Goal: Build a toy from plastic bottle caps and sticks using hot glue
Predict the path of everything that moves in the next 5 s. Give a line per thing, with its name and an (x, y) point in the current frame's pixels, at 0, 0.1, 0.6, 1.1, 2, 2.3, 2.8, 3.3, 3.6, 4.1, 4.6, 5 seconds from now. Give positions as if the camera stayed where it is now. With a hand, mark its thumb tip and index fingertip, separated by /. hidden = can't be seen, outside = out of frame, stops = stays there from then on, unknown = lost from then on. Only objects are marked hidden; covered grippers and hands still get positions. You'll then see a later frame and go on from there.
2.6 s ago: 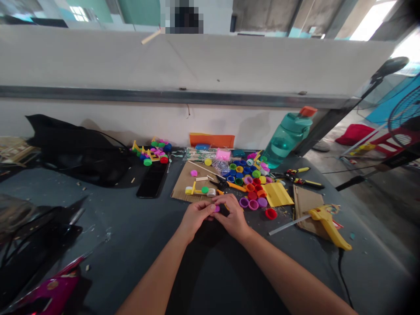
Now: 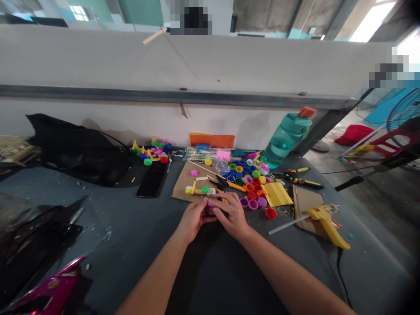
left hand: (209, 198)/(213, 203) (208, 198)/(212, 204) (208, 199)/(211, 204) (207, 199)/(212, 204) (209, 198)/(212, 204) (208, 199)/(212, 204) (212, 200)/(216, 206) (215, 205)/(217, 206) stops
right hand: (216, 209)/(209, 200) (216, 208)/(208, 201) (215, 212)/(207, 205) (216, 210)/(207, 204) (215, 212)/(206, 206) (216, 211)/(207, 204) (215, 209)/(213, 204) (216, 208)/(213, 203) (218, 206)/(215, 201) (220, 203)/(220, 203) (217, 205)/(218, 203) (217, 205)/(216, 204)

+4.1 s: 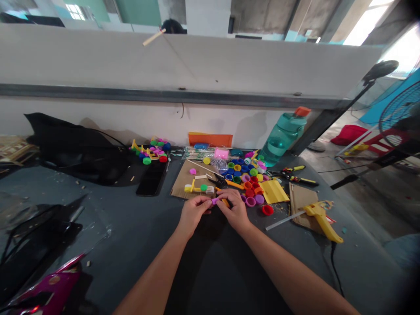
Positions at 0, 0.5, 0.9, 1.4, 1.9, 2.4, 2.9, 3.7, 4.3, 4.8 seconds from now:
right hand: (219, 200)/(218, 200) (215, 202)/(216, 200) (215, 203)/(214, 202) (215, 203)/(215, 201) (215, 203)/(215, 199) (215, 204)/(212, 199) (214, 205)/(211, 200) stops

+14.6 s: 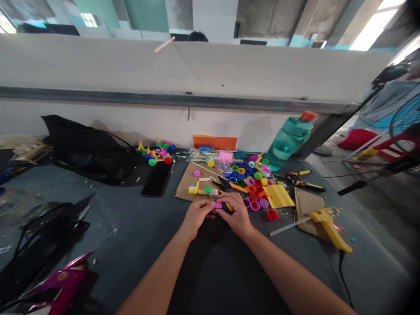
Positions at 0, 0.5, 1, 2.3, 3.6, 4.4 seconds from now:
purple bottle cap wheel assembly: (219, 207) (218, 207) (217, 205) (235, 189) (236, 192) (237, 193)
left hand: (217, 202)/(219, 206) (218, 204)/(219, 207) (216, 201)/(218, 204) (232, 190)/(231, 197) (237, 190)/(235, 192) (237, 190)/(237, 192)
right hand: (217, 208)/(217, 201) (217, 208)/(217, 203) (217, 206)/(216, 201) (237, 191)/(236, 185) (237, 196)/(234, 187) (237, 195)/(237, 188)

